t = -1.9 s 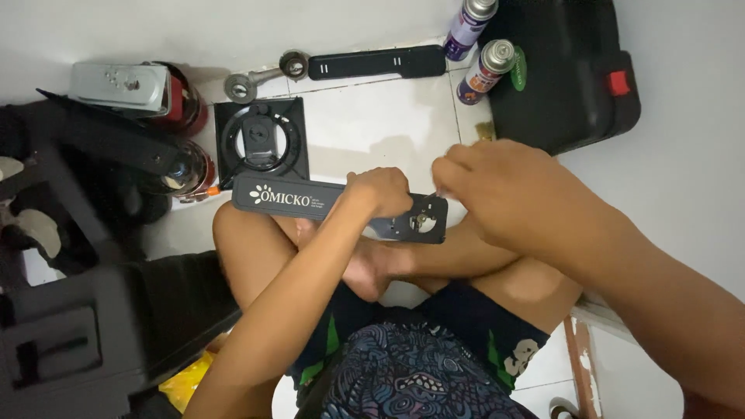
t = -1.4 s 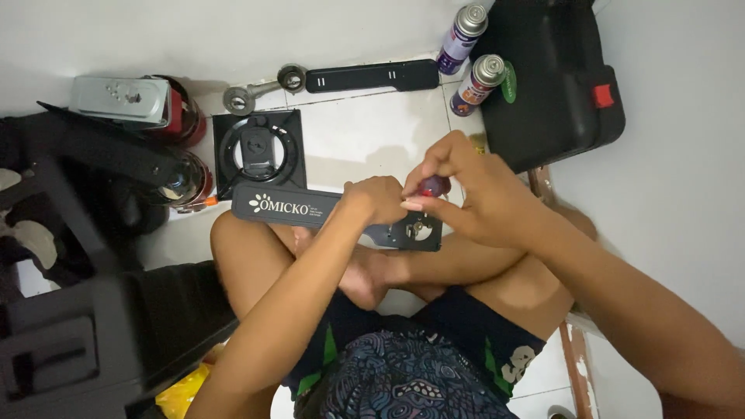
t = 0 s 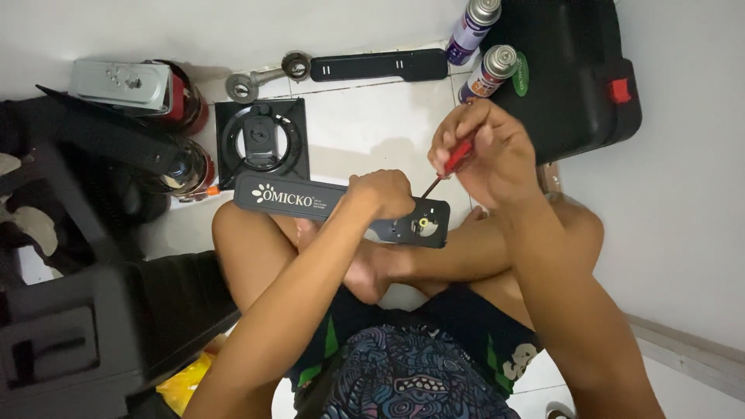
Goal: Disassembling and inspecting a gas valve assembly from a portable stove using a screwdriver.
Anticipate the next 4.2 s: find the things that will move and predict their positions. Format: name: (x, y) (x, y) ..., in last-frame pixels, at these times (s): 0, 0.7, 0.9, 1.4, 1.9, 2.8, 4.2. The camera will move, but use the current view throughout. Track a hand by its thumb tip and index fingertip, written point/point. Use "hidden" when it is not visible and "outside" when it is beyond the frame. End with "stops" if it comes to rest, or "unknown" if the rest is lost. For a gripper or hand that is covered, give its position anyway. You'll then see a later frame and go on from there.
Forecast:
black OMICKO stove front panel: (340, 207) (342, 216) (344, 217) (345, 219) (341, 221) (337, 227) (340, 218)
red-handled screwdriver: (451, 164) (481, 185) (499, 189) (503, 240) (492, 244) (489, 245) (467, 210)
left hand: (397, 203)/(397, 211) (402, 201)/(398, 210) (406, 202)/(400, 209) (411, 210)/(405, 204) (399, 227)/(395, 204) (412, 268)/(410, 208) (405, 227)/(404, 218)
right hand: (484, 127)/(466, 133) (450, 171)/(451, 166) (496, 151)/(492, 155) (424, 260)/(431, 195) (425, 259)/(423, 203) (419, 267)/(418, 211) (509, 192)/(477, 194)

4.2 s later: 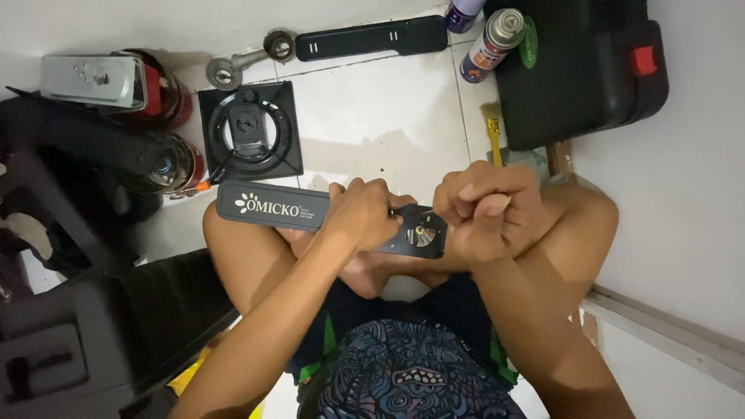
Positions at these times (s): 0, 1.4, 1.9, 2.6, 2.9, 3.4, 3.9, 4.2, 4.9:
red-handled screwdriver: (456, 214) (444, 229) (432, 229) (439, 218) (447, 208) (450, 181) (451, 197) (446, 203) (453, 186)
left hand: (399, 223)/(399, 212) (393, 217)/(399, 215) (400, 219)/(396, 208) (396, 205)/(397, 214) stops
right hand: (503, 194)/(469, 195) (454, 215)/(447, 219) (470, 257)/(435, 213) (445, 224)/(447, 205) (472, 167)/(443, 207) (491, 155)/(454, 168) (470, 204)/(455, 185) (465, 195)/(426, 202) (489, 163)/(461, 153)

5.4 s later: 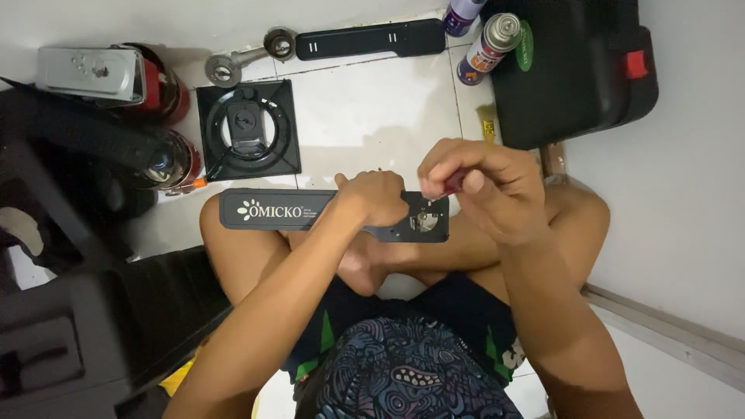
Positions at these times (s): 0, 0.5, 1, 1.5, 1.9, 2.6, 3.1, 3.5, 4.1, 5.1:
red-handled screwdriver: (451, 185) (455, 186) (458, 174) (460, 169) (473, 172) (480, 175) (455, 209) (464, 189) (474, 170) (482, 170)
right hand: (471, 176)/(436, 182) (472, 185)/(470, 162) (491, 154)/(463, 128) (513, 130)/(475, 134) (556, 118)/(517, 119) (578, 129)/(532, 131) (473, 213)/(449, 197) (500, 184)/(491, 162) (543, 134)/(524, 117) (573, 127)/(541, 112)

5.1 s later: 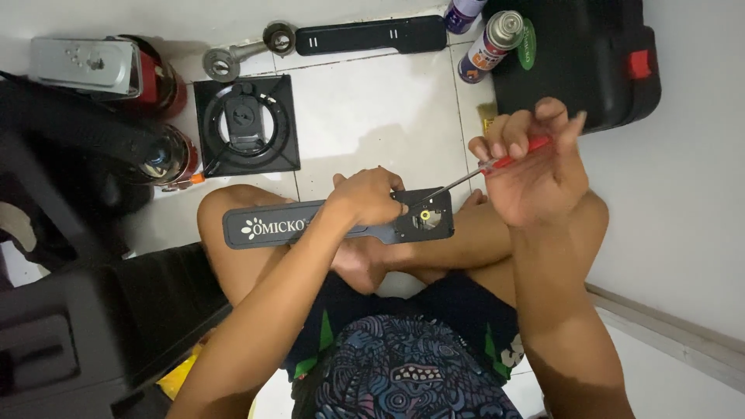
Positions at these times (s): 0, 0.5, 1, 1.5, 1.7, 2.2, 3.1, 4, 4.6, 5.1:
black OMICKO stove front panel: (338, 220) (336, 220) (340, 221) (343, 220) (343, 220) (341, 223) (348, 226) (336, 230) (334, 206) (349, 169)
red-handled screwdriver: (484, 169) (487, 169) (494, 170) (491, 176) (492, 176) (469, 220) (454, 211) (466, 213) (456, 214) (462, 213)
gas valve assembly with silver metal tray: (427, 219) (427, 217) (427, 219) (428, 218) (428, 217) (426, 218) (426, 226) (404, 221) stops
left hand: (399, 207)/(400, 198) (392, 208)/(396, 198) (396, 210)/(396, 201) (401, 209)/(399, 202) (399, 208)/(398, 203) (398, 211)/(395, 202) (396, 216)/(400, 209) (392, 207)/(394, 214) (339, 168)/(350, 152) (357, 179)/(360, 160)
right hand: (578, 126)/(546, 110) (573, 136)/(543, 125) (564, 145)/(547, 127) (554, 150)/(537, 143) (563, 155)/(542, 146) (452, 225)/(449, 208) (439, 217)/(430, 204) (441, 212)/(437, 210) (431, 214)/(429, 214) (435, 208)/(433, 211)

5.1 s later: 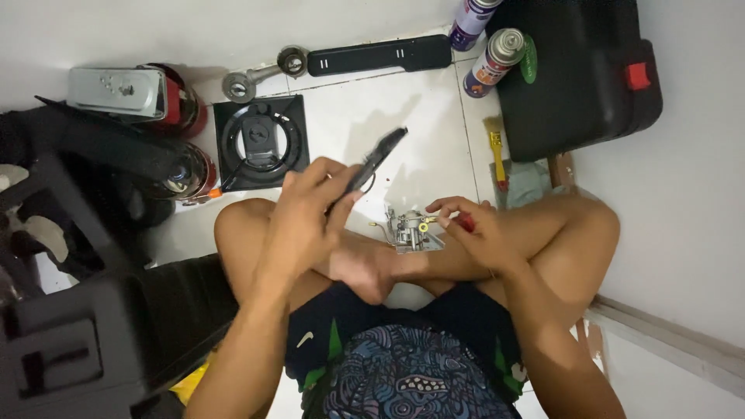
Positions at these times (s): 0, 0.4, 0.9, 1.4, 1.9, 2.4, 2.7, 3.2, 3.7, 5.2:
black OMICKO stove front panel: (355, 183) (313, 254) (311, 310) (300, 305) (300, 305) (300, 305) (300, 305) (300, 305) (306, 308) (293, 111)
red-handled screwdriver: (468, 225) (491, 215) (489, 213) (457, 227) (453, 242) (565, 232) (577, 245) (466, 188) (449, 184) (454, 180)
left hand: (362, 192)/(365, 175) (352, 266)/(370, 243) (370, 315)/(376, 294) (405, 225)/(413, 226) (401, 248)/(406, 245) (275, 146)/(279, 142) (284, 149)/(288, 148) (285, 198)/(284, 189) (327, 305)/(324, 287) (258, 110)/(267, 98)
right hand: (441, 220)/(440, 223) (460, 196)/(460, 198) (458, 202)/(456, 199) (423, 227)/(422, 222) (419, 244)/(411, 238) (568, 233)/(569, 206) (650, 225)/(594, 228) (467, 195)/(481, 193) (459, 200)/(462, 196) (518, 245)/(533, 203)

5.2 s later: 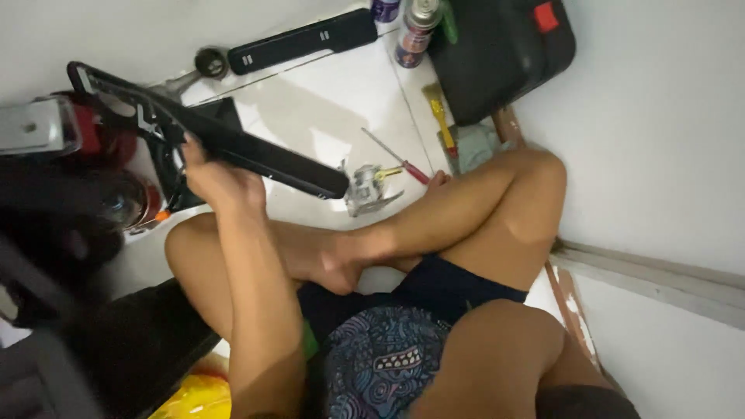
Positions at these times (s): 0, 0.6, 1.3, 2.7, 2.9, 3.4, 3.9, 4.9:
black OMICKO stove front panel: (209, 134) (259, 85) (240, 186) (226, 226) (229, 229) (287, 210) (425, 180) (335, 215)
gas valve assembly with silver metal tray: (370, 189) (391, 128) (367, 148) (340, 157) (342, 159) (331, 157) stops
left hand: (185, 137)/(195, 124) (280, 116)/(264, 104) (248, 186)/(243, 176) (234, 224)/(230, 216) (235, 226)/(231, 216) (285, 208)/(281, 200) (351, 243)/(351, 215) (306, 171)/(295, 164)
right hand: (421, 232)/(438, 187) (422, 146)/(438, 108) (366, 154)/(370, 145) (353, 180)/(348, 162) (362, 169)/(375, 162) (353, 254)/(347, 237) (442, 226)/(440, 219) (406, 252)/(399, 251)

